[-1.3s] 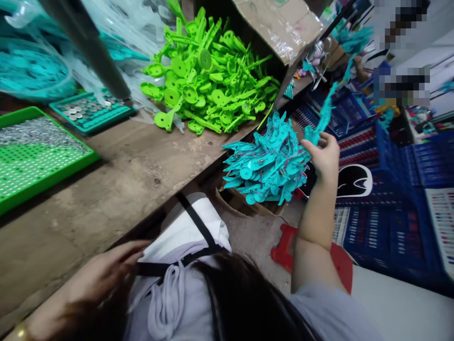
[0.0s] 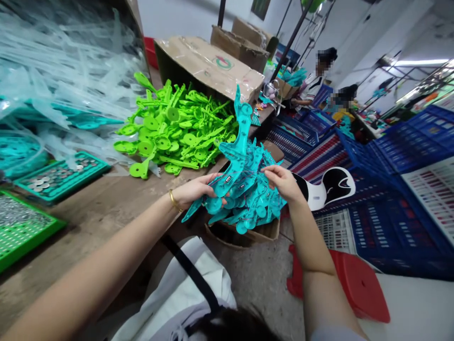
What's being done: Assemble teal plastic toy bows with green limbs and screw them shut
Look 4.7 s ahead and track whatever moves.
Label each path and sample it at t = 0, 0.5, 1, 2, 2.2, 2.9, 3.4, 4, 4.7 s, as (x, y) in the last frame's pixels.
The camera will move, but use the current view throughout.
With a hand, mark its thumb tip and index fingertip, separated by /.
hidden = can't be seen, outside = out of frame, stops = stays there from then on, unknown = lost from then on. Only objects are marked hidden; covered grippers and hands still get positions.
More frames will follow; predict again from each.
teal toy bow body with wires: (233, 169) (221, 167) (226, 165) (237, 205) (246, 205) (268, 174) (266, 175) (78, 290) outside
left hand: (218, 197)/(229, 174) (201, 182)/(214, 174) (213, 179)/(221, 168) (217, 230)/(223, 223) (229, 233)/(237, 219) (229, 153)/(230, 162) (200, 141)/(203, 143) unknown
right hand: (263, 172)/(261, 171) (236, 169)/(234, 168) (230, 165)/(229, 164) (250, 175)/(257, 177) (260, 177)/(269, 169) (275, 164)/(304, 148) (276, 161)/(306, 144) (127, 214)/(161, 163) unknown

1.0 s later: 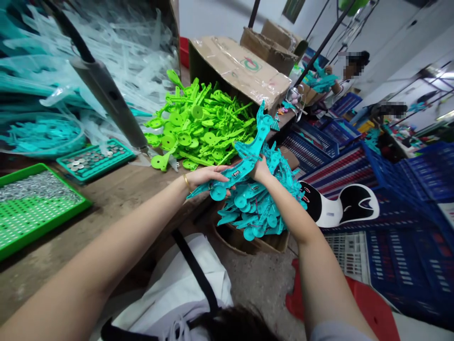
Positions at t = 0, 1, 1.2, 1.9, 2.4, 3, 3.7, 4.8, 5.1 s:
teal toy bow body with wires: (243, 169) (251, 212) (260, 213) (288, 184) (285, 185) (99, 278) outside outside (8, 285)
left hand: (229, 181)/(238, 171) (229, 236)/(234, 228) (241, 241)/(250, 226) (250, 158)/(250, 167) (226, 143)/(228, 145) unknown
right hand: (245, 168)/(244, 167) (267, 182)/(273, 185) (277, 186)/(287, 178) (297, 175)/(330, 162) (299, 173)/(334, 158) (149, 208)/(186, 162) outside (126, 216)/(128, 214) (142, 213)/(141, 208)

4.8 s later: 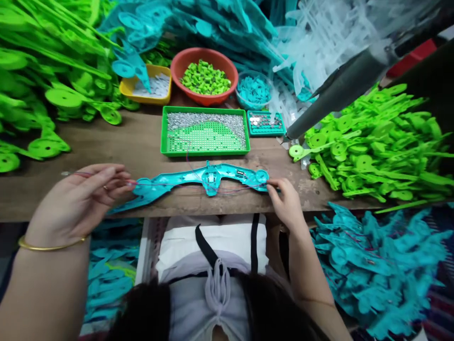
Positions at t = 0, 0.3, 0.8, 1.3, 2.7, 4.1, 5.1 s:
teal toy bow body with wires: (211, 177) (214, 175) (212, 172) (209, 172) (194, 177) (214, 178) (214, 178)
left hand: (126, 171)/(124, 170) (156, 164)/(147, 161) (164, 160)/(160, 158) (199, 157)/(198, 156) (226, 158)/(236, 160) (215, 190)/(212, 181) (216, 190)/(211, 180)
right hand: (268, 182)/(265, 180) (271, 185)/(268, 179) (278, 177)/(281, 172) (276, 178)/(278, 174) (232, 166)/(230, 161) (241, 173)/(240, 176) (237, 173)/(235, 174)

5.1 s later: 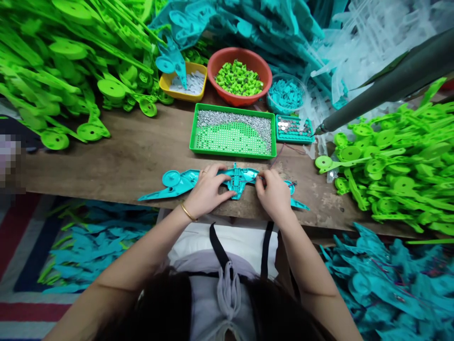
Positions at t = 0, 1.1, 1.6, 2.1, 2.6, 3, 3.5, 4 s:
left hand: (235, 193)/(231, 182) (229, 200)/(227, 190) (242, 188)/(236, 184) (248, 192)/(237, 185) (247, 193)/(229, 187) (242, 186)/(236, 184) (243, 197)/(237, 193) (238, 186)/(234, 187)
right hand: (258, 178)/(255, 179) (257, 178)/(255, 180) (257, 178)/(254, 180) (258, 177)/(257, 180) (259, 180)/(257, 182) (259, 179)/(256, 180) (252, 182)/(248, 180) (252, 182)/(246, 176)

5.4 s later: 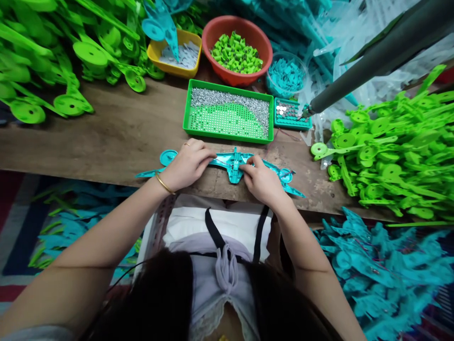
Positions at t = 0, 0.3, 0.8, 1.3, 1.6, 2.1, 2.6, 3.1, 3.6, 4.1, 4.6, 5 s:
teal toy bow body with wires: (234, 165) (234, 165) (234, 168) (237, 172) (240, 171) (266, 161) (260, 162) (261, 148) (259, 151) (264, 155) (265, 158) (259, 165)
green plastic bow limb: hidden hidden hidden hidden hidden hidden hidden hidden outside hidden hidden (177, 157)
left hand: (212, 158)/(215, 160) (210, 155)/(214, 156) (207, 153)/(210, 155) (204, 149)/(206, 151) (207, 150)/(208, 151) (128, 132)/(128, 135) (128, 154)/(138, 155) (141, 80)/(143, 61) outside unknown
right hand: (245, 173)/(239, 170) (245, 172)/(239, 169) (252, 172)/(245, 169) (280, 146)/(275, 147) (281, 169)/(276, 154) (299, 182)/(310, 169) (153, 170)/(144, 167) (242, 144)/(242, 142) (241, 148)/(240, 144) (241, 147)/(240, 144) (240, 147)/(237, 146) (239, 159)/(236, 155)

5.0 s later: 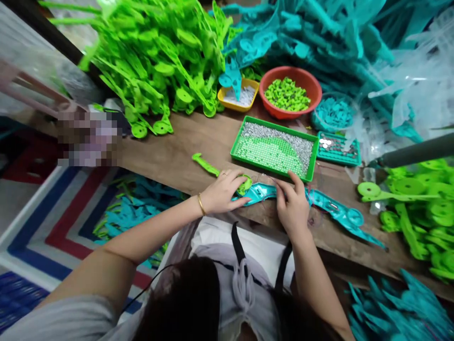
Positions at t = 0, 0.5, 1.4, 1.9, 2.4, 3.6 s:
teal toy bow body with wires: (298, 197) (302, 201) (314, 192) (308, 191) stops
green plastic bow limb: (221, 174) (221, 180) (233, 171) (233, 171) (233, 171) (230, 166)
left hand: (247, 197)/(247, 182) (241, 206)/(247, 186) (252, 195)/(256, 175) (238, 173)/(237, 166) (215, 154)/(218, 157) (222, 162)/(225, 160)
right hand: (277, 187)/(274, 182) (270, 190)/(267, 187) (280, 167)/(277, 167) (254, 174)/(249, 173) (242, 168)/(241, 169) (231, 172)/(228, 174)

